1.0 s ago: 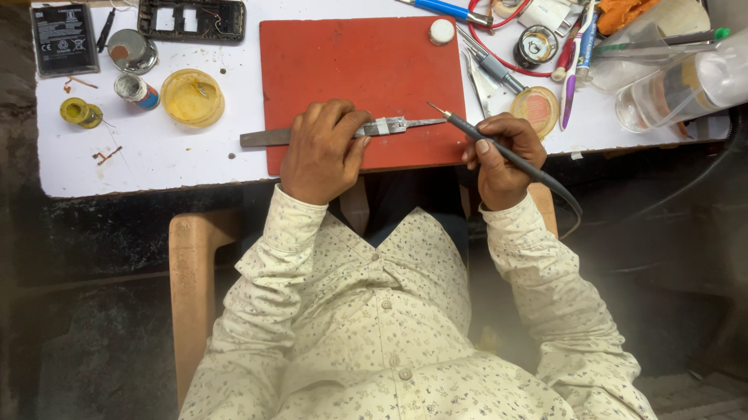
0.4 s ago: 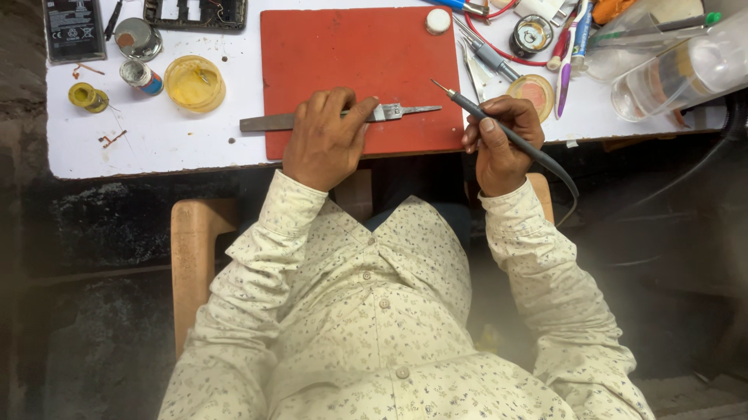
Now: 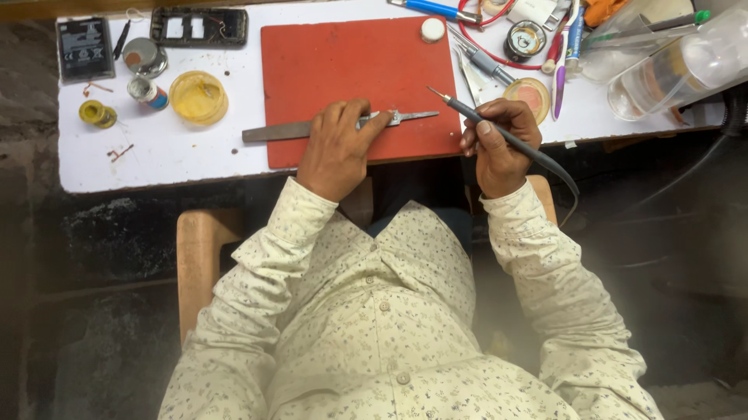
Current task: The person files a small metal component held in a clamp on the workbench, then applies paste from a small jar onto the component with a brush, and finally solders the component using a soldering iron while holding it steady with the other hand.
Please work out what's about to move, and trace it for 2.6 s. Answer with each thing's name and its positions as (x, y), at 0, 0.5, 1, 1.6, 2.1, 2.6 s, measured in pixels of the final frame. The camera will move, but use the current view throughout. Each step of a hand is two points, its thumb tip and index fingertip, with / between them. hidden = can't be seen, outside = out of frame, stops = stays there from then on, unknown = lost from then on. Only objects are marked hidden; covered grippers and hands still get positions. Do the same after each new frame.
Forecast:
soldering iron with dark gray handle: (494, 128) (494, 134) (493, 133) (536, 125) (689, 72) hidden
left hand: (356, 135)/(389, 109) (356, 147)/(391, 119) (360, 145)/(396, 123) (357, 143)/(374, 115) (355, 143)/(371, 123) (355, 139)/(365, 121)
right hand: (482, 117)/(487, 107) (489, 131)/(493, 121) (483, 129)/(490, 118) (531, 120)/(541, 111) (726, 105)/(719, 85) outside

